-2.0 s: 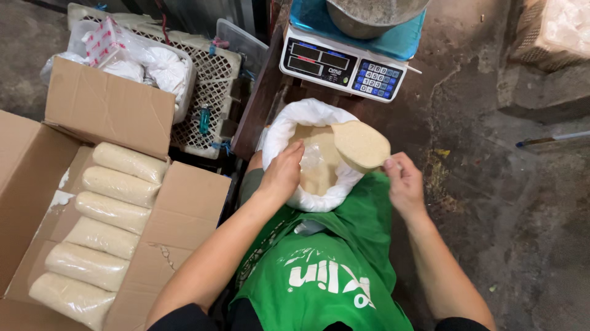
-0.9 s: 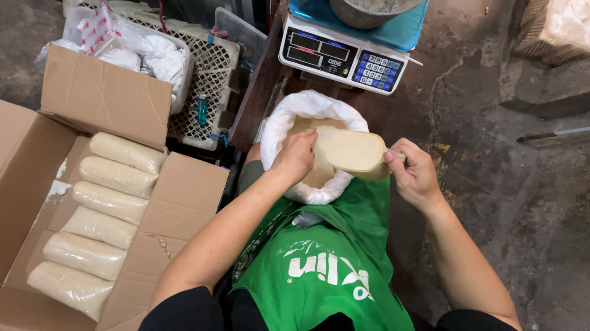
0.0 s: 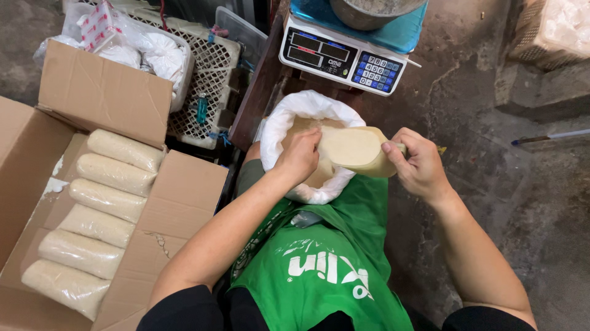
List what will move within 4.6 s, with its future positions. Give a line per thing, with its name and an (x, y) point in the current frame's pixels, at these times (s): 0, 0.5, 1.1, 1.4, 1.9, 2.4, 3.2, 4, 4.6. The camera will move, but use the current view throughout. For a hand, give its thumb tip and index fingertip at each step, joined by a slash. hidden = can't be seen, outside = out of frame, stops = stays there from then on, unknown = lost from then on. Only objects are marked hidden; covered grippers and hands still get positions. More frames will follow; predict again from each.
yellowish plastic scoop: (360, 151) (360, 150) (357, 150) (354, 150) (348, 149) (347, 149) (343, 148) (338, 149) (335, 151)
right hand: (385, 146)/(388, 152) (382, 140)/(389, 149) (373, 140)/(387, 147) (367, 138)/(383, 144) (358, 138)/(378, 142) (353, 139)/(375, 140) (348, 137)/(372, 137) (343, 135)/(371, 135) (338, 137)/(363, 132)

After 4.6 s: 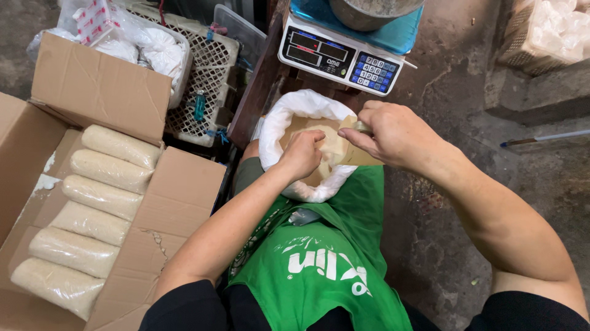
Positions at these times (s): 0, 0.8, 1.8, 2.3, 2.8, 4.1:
yellowish plastic scoop: (352, 146) (355, 143) (330, 138) stops
clear plastic bag of sugar: (327, 158) (327, 155) (324, 149) (330, 142) (342, 162) (417, 66)
left hand: (316, 150)/(326, 139) (316, 148)/(325, 135) (313, 138)/(320, 127) (322, 125)/(325, 117) (315, 161)/(315, 139) (331, 153)/(324, 148)
right hand: (343, 136)/(367, 131) (352, 131)/(375, 132) (336, 160)/(336, 140) (342, 152)/(346, 149) (354, 155)/(353, 149) (457, 27)/(455, 21)

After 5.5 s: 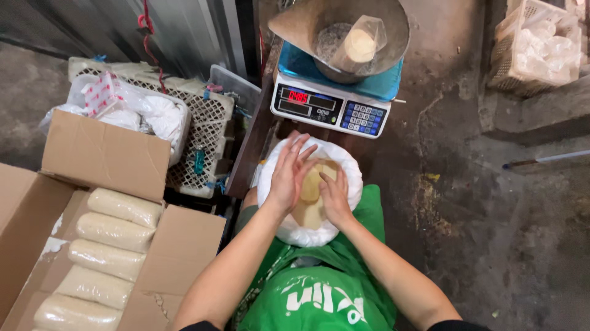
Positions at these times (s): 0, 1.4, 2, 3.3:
yellowish plastic scoop: (315, 181) (311, 176) (307, 174) (322, 169)
left hand: (291, 153)/(297, 139) (268, 148)/(261, 130) stops
right hand: (319, 180)/(319, 169) (303, 184)/(316, 184) (313, 184)/(321, 180) (347, 180)/(346, 185)

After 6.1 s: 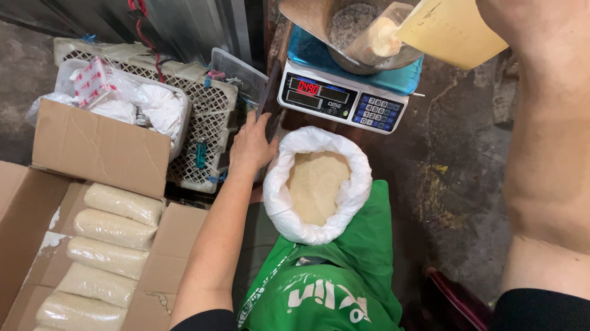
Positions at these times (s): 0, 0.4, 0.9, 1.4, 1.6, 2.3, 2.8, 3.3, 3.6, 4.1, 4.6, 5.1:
yellowish plastic scoop: hidden hidden hidden (450, 28) (450, 26) (338, 172) (316, 173) stops
clear plastic bag of sugar: (378, 39) (378, 39) (378, 39) (378, 39) (378, 39) (378, 39) (378, 39) (378, 39) (390, 28) (378, 52) (244, 245) (246, 256)
left hand: (275, 141)/(268, 114) (275, 140)/(268, 114) (274, 139)/(266, 113) (274, 139)/(267, 113) (274, 138)/(267, 112) (274, 137)/(267, 112) (312, 176)/(331, 174) (329, 177)/(322, 157) (332, 189)/(325, 160) (279, 192)/(275, 186) (231, 269)/(201, 224) (246, 259)/(243, 248)

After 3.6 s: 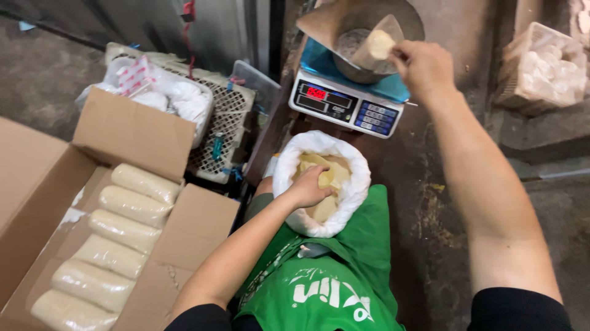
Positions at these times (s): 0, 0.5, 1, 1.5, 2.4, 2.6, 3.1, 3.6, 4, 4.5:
clear plastic bag of sugar: (376, 48) (367, 48) (261, 188) (258, 212) (265, 212) (263, 214) (257, 214) (266, 213) (268, 214) (268, 222)
left hand: (332, 192)/(326, 167) (284, 175)/(281, 172) (242, 211)/(224, 162) (252, 224)/(250, 213) (253, 224)/(248, 220) (252, 225)/(250, 221) (258, 227)/(241, 197) (262, 214)/(262, 209) (259, 212)/(272, 204) (269, 217)/(264, 215)
right hand: (389, 61)/(393, 45) (387, 47)/(386, 42) (286, 189)/(284, 182) (280, 226)/(275, 218) (282, 217)/(287, 210) (280, 220)/(284, 197) (275, 208)/(271, 204) (276, 215)/(266, 195) (271, 213)/(260, 205) (268, 219)/(261, 209)

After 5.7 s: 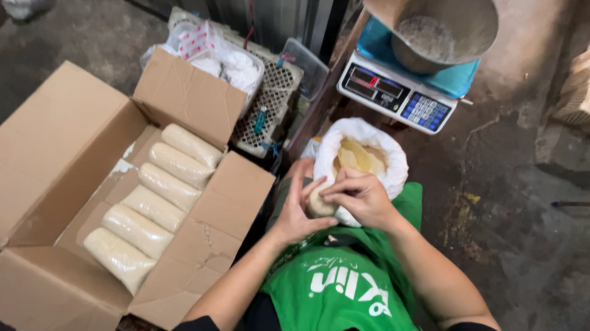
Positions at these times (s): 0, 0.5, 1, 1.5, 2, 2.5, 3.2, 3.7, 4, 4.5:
clear plastic bag of sugar: (320, 201) (318, 194) (300, 186) (299, 183) (299, 180) (294, 190) (303, 181) (305, 180) (309, 183) (326, 197)
teal lighter: (260, 121) (260, 121) (260, 121) (260, 121) (260, 121) (260, 121) (260, 121) (260, 126) (285, 119) hidden
left hand: (334, 221)/(314, 166) (336, 201)/(318, 174) (312, 195)/(309, 180) (272, 166)/(278, 161) (251, 159)/(258, 152) (288, 173)/(291, 172) (301, 173)/(303, 172) (304, 176)/(306, 172) (309, 178)/(311, 175) (327, 191)/(329, 184)
right hand: (327, 199)/(323, 193) (328, 195)/(321, 190) (316, 186)/(316, 182) (321, 217)/(337, 189) (323, 205)/(326, 174) (335, 169)/(335, 187) (276, 122)/(262, 117) (273, 118)/(270, 116) (302, 123)/(306, 114) (337, 195)/(320, 183)

